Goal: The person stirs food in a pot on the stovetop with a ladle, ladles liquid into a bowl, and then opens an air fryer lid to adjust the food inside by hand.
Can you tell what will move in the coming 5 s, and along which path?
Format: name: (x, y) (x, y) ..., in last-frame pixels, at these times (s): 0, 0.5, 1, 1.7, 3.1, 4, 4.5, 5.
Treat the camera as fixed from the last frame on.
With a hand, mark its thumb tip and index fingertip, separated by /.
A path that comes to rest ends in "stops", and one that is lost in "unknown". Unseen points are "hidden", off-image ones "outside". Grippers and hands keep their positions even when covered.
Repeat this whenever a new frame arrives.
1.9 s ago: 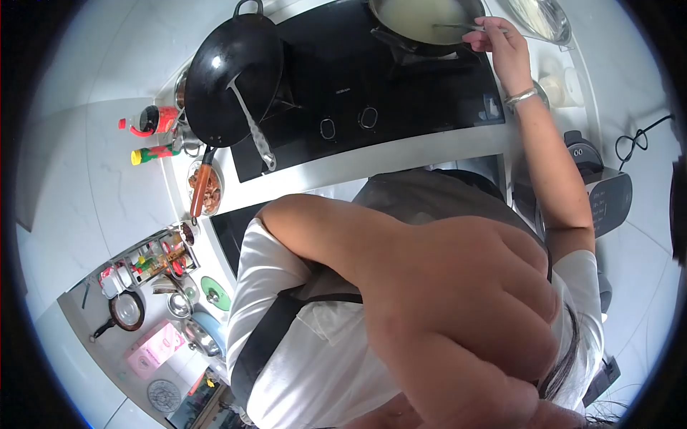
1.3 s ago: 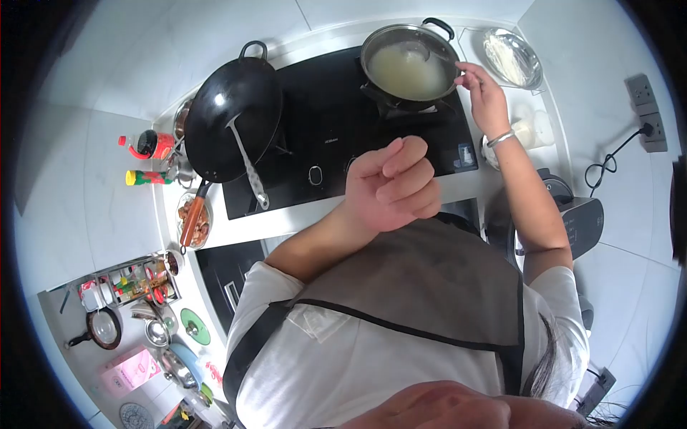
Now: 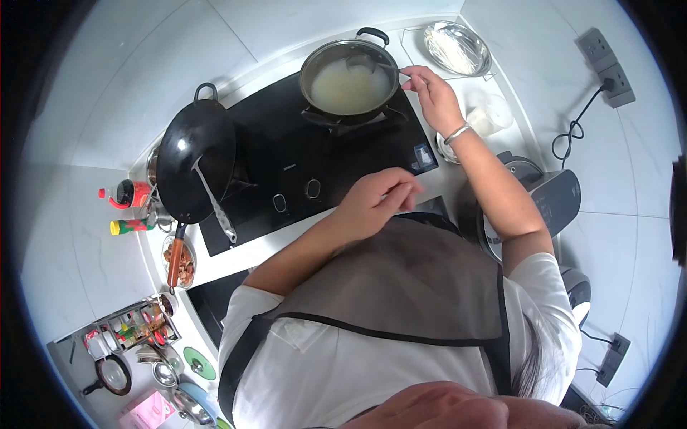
metal ladle: (384, 65) (380, 93) (351, 80) (365, 92) (358, 91) (372, 55) (351, 74) (356, 91)
left hand: (407, 188)/(415, 193) (318, 220)/(317, 224) (298, 211)/(303, 198) (323, 194)/(311, 166) (322, 197)/(317, 172) (316, 200)/(309, 173) (309, 198)/(304, 173) (315, 197)/(313, 175)
right hand: (416, 77)/(406, 71) (402, 84)/(397, 86) (396, 70)/(386, 70) (403, 91)/(394, 89) (392, 93)/(384, 90) (404, 80)/(397, 73) (379, 81)/(372, 77) (401, 96)/(392, 91)

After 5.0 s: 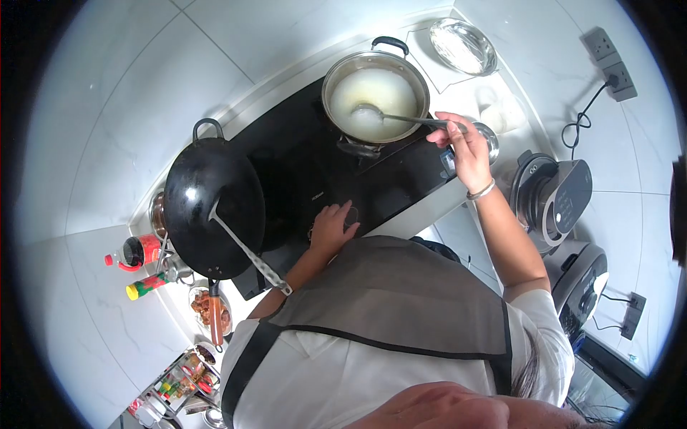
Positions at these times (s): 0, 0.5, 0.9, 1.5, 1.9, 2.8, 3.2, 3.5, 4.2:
metal ladle: (399, 118) (418, 99) (408, 123) (403, 106) (416, 104) (417, 97) (416, 96) (407, 92) (385, 116)
left hand: (355, 225)/(348, 202) (351, 231)/(342, 205) (351, 231)/(341, 205) (352, 230)/(342, 205) (353, 230)/(343, 204) (359, 222)/(351, 199) (359, 222)/(350, 199) (359, 225)/(349, 200) (343, 233)/(334, 216)
right hand: (451, 123)/(437, 115) (450, 114)/(442, 106) (443, 113)/(427, 115) (474, 111)/(456, 105) (485, 124)/(471, 115) (463, 131)/(452, 121) (456, 127)/(446, 114) (442, 114)/(434, 103) (414, 126)/(404, 116)

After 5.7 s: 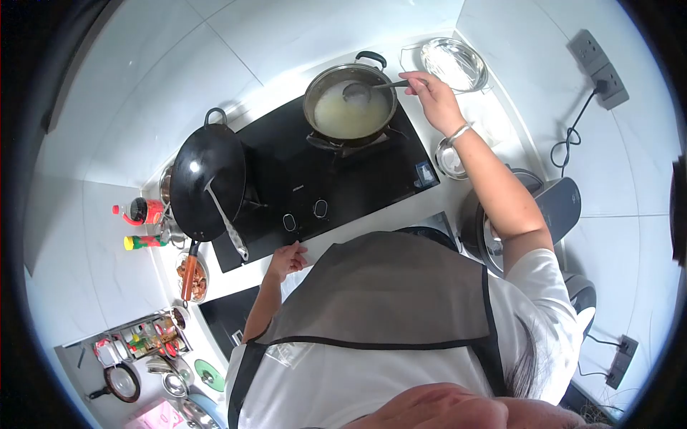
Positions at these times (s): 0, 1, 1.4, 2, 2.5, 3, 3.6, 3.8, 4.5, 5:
metal ladle: (381, 87) (347, 125) (379, 107) (337, 113) (378, 121) (356, 103) (378, 115) (377, 102) (359, 115) (368, 80)
right hand: (412, 81)/(402, 77) (385, 145)/(372, 139) (410, 120)/(401, 114) (365, 131)/(354, 124) (407, 124)/(402, 122) (373, 114)/(368, 106) (409, 113)/(405, 111) (398, 97)/(397, 96) (411, 84)/(399, 92) (419, 89)/(408, 80)

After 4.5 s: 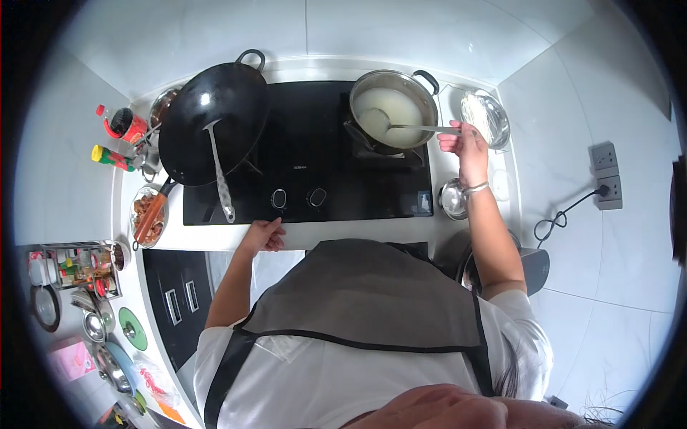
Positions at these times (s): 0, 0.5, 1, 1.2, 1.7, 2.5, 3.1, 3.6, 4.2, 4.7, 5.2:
metal ladle: (406, 127) (434, 101) (430, 120) (430, 133) (405, 138) (417, 130) (424, 114) (421, 132) (415, 103) (420, 115) (394, 123)
left hand: (280, 218)/(282, 234) (280, 217)/(281, 233) (280, 217)/(282, 234) (280, 218)/(283, 234) (306, 247)/(313, 233) unknown
right hand: (467, 123)/(451, 124) (475, 132)/(467, 119) (455, 139)/(449, 132) (453, 135)/(444, 134) (448, 138)/(436, 135) (459, 135)/(449, 129) (446, 140)/(441, 128) (445, 135)/(438, 132) (447, 120)/(439, 114) (440, 132)/(437, 127) (431, 107)/(423, 115)

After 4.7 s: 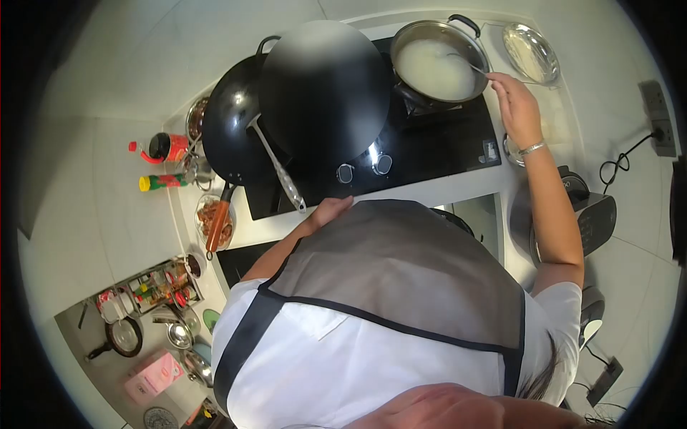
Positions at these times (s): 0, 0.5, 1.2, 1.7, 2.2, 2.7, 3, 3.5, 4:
metal ladle: (472, 66) (446, 78) (467, 79) (434, 68) (470, 61) (453, 74) (453, 86) (472, 65) (472, 64)
right hand: (497, 83)/(492, 77) (481, 55)/(474, 64) (478, 61)/(485, 68) (453, 48)/(455, 54) (492, 67)/(492, 64) (473, 85)/(468, 79) (492, 94)/(484, 88) (517, 96)/(510, 87) (492, 82)/(487, 73)

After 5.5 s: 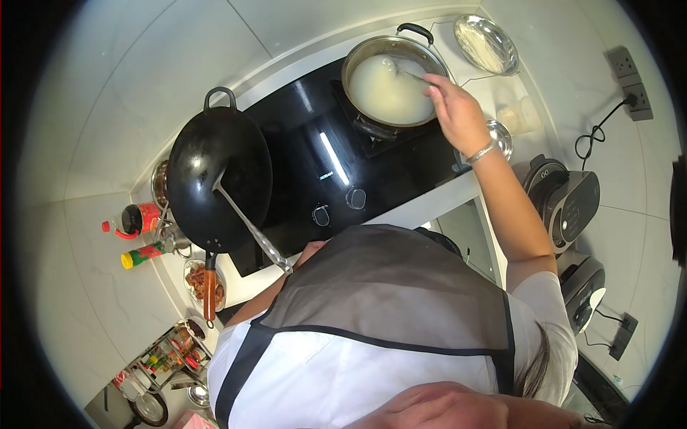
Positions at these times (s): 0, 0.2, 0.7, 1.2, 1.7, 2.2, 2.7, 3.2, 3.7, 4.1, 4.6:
metal ladle: (413, 76) (394, 85) (420, 111) (407, 76) (411, 123) (431, 80) (392, 100) (440, 98) (417, 110) (415, 98) (436, 72)
right hand: (433, 90)/(428, 79) (424, 107)/(415, 93) (456, 132)/(457, 128) (426, 109)/(425, 95) (437, 156)/(434, 144) (443, 111)/(443, 95) (415, 136)/(409, 116) (470, 104)/(463, 100) (452, 102)/(437, 107) (477, 101)/(459, 99) (465, 99)/(458, 86)

